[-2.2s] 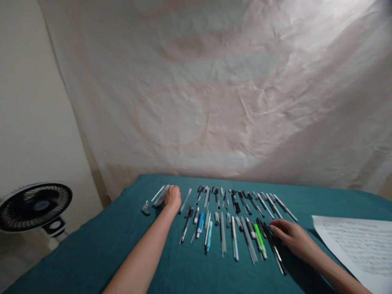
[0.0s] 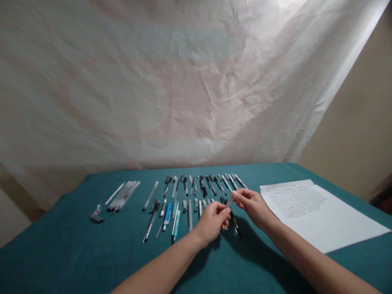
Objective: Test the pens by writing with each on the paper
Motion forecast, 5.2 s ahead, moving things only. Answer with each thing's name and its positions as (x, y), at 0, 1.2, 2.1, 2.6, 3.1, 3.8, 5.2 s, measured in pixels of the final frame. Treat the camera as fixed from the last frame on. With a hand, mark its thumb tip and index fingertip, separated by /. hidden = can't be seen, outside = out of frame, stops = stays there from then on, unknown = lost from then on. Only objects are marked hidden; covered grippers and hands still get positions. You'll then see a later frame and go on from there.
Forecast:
clear pen barrel: (223, 211) (222, 227) (223, 221) (223, 220) (224, 226) (219, 220) (221, 223)
clear pen cap: (230, 201) (232, 199) (232, 201) (231, 199) (236, 193) (233, 202) (234, 206)
left hand: (232, 208)/(228, 213) (228, 205)/(234, 214) (227, 203)/(231, 211) (227, 204)/(230, 209) (229, 206)/(233, 208) (223, 202)/(225, 203) (228, 205)/(229, 206)
right hand: (234, 194)/(234, 200) (233, 195)/(231, 197) (232, 194)/(234, 201) (235, 191)/(233, 196) (239, 185)/(237, 187) (233, 198)/(234, 199) (237, 207)/(242, 213)

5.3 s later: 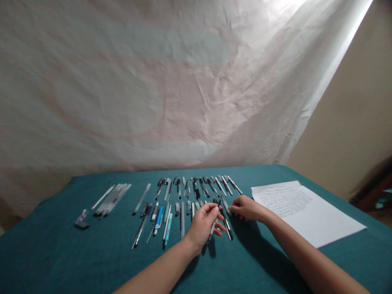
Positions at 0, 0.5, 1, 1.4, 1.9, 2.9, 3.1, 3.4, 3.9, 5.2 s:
clear pen barrel: (213, 225) (215, 225) (214, 222) (212, 221) (213, 204) (239, 222) stops
clear pen barrel: (119, 198) (119, 198) (119, 198) (119, 198) (119, 198) (119, 198) (119, 198) (119, 198) (120, 197) (209, 214)
clear pen cap: hidden hidden hidden hidden hidden hidden hidden hidden (128, 190) (219, 194)
thin ink refill: hidden (220, 203) (241, 221) (239, 222) (239, 224) hidden hidden hidden hidden hidden
left hand: (219, 207)/(221, 209) (220, 208)/(223, 210) (219, 206)/(218, 207) (216, 204)/(217, 203) (208, 198)/(208, 196) (166, 168)/(164, 163) (147, 167)/(147, 164) (122, 187)/(119, 188) (125, 196)/(121, 195) (218, 205)/(219, 209)
right hand: (230, 208)/(234, 215) (225, 198)/(224, 204) (234, 209)/(237, 211) (229, 207)/(233, 213) (221, 206)/(223, 212) (239, 220)/(240, 223) (238, 219)/(240, 222) (235, 215)/(242, 218) (236, 208)/(243, 213) (225, 192)/(218, 196)

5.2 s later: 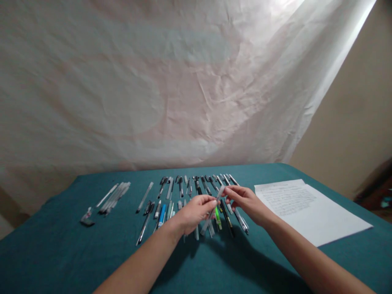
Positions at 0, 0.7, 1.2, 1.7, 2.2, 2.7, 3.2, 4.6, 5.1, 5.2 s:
clear pen barrel: (212, 212) (208, 221) (208, 219) (211, 220) (209, 227) (211, 223) (203, 196) stops
clear pen cap: (221, 192) (218, 199) (219, 199) (229, 192) (236, 200) (236, 199) hidden hidden hidden hidden
left hand: (220, 202)/(221, 207) (220, 200)/(221, 210) (221, 200)/(221, 211) (220, 201)/(226, 208) (217, 202)/(222, 203) (216, 199)/(219, 201) (193, 187)/(194, 186) (205, 192)/(203, 192) stops
right hand: (228, 190)/(221, 194) (221, 196)/(217, 205) (220, 198)/(218, 206) (229, 187)/(225, 193) (236, 198)/(236, 198) (236, 195)/(236, 198) (220, 200)/(220, 217) (220, 200)/(221, 206) (221, 198)/(220, 208) (219, 201)/(220, 206)

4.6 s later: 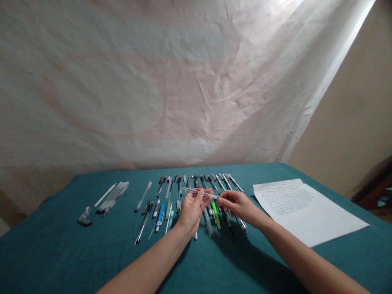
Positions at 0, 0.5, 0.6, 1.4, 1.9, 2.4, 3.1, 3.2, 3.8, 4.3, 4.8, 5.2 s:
clear pen barrel: (201, 193) (201, 193) (201, 193) (201, 194) (200, 194) (199, 195) (199, 195) (199, 195) (201, 195) (205, 195) (192, 191) (193, 191)
thin ink refill: hidden hidden hidden hidden hidden hidden hidden hidden hidden (219, 202) (243, 197) (245, 202)
left hand: (204, 191)/(202, 191) (204, 191)/(202, 191) (204, 191)/(202, 192) (203, 192)/(201, 192) (202, 192)/(201, 193) (200, 192)/(200, 193) (200, 193)/(201, 194) (201, 193)/(201, 194) (203, 193)/(201, 193) (207, 193)/(204, 193) (194, 188)/(194, 189) (196, 188)/(195, 189)
right hand: (219, 199)/(219, 205) (220, 197)/(219, 207) (218, 201)/(219, 206) (218, 202)/(218, 201) (220, 201)/(218, 202) (245, 205)/(241, 207) (240, 205)/(242, 206) (239, 206)/(242, 206) (229, 200)/(231, 203) (223, 210)/(219, 208) (260, 205)/(262, 210) (262, 212)/(263, 214)

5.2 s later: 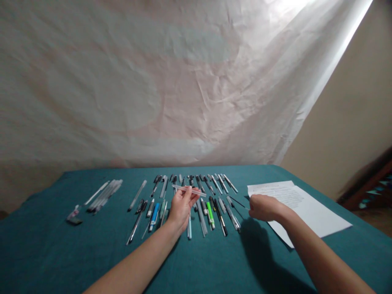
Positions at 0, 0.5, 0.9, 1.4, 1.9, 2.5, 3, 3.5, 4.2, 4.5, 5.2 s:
clear pen barrel: (189, 190) (190, 190) (192, 192) (214, 209) (239, 205) (243, 216) stops
clear capped pen: (111, 194) (111, 194) (111, 194) (111, 194) (111, 194) (111, 194) (103, 196) (118, 190) (201, 203) (203, 202) (204, 207)
thin ink refill: (239, 203) (240, 208) (239, 213) (244, 221) (244, 221) hidden hidden hidden hidden hidden hidden
left hand: (191, 188)/(191, 189) (193, 189)/(192, 190) (194, 189)/(194, 190) (220, 205)/(221, 211) (214, 199)/(218, 208) (172, 173)/(172, 175) (118, 191)/(113, 188) (129, 183)/(126, 184) (210, 203)/(208, 202) (208, 203)/(208, 204) (213, 205)/(210, 211)
right hand: (255, 212)/(256, 215) (257, 221)/(262, 229) (249, 224)/(253, 232) (222, 200)/(220, 204) (231, 190)/(232, 194) (233, 206)/(236, 202) (233, 196)/(233, 197) (229, 195)/(229, 195) (218, 192)/(216, 197) (222, 188)/(221, 194) (223, 190)/(221, 193)

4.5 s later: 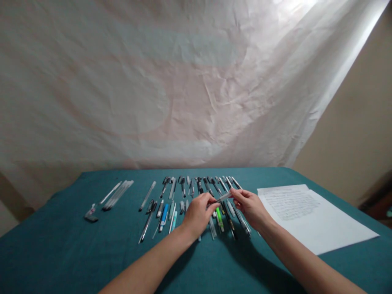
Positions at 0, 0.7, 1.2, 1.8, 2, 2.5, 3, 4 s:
clear capped pen: (214, 203) (216, 208) (218, 209) (219, 210) (220, 209) (220, 210) (220, 210) (229, 203)
left hand: (218, 205)/(217, 206) (223, 207)/(220, 213) (225, 206)/(222, 214) (223, 204)/(227, 216) (222, 202)/(227, 215) (222, 202)/(228, 215) (222, 202)/(229, 213) (227, 206)/(227, 209)
right hand: (232, 190)/(231, 196) (233, 192)/(230, 195) (231, 193)/(230, 197) (232, 194)/(229, 195) (233, 191)/(227, 192) (233, 191)/(228, 194) (233, 191)/(228, 192) (242, 184)/(238, 182)

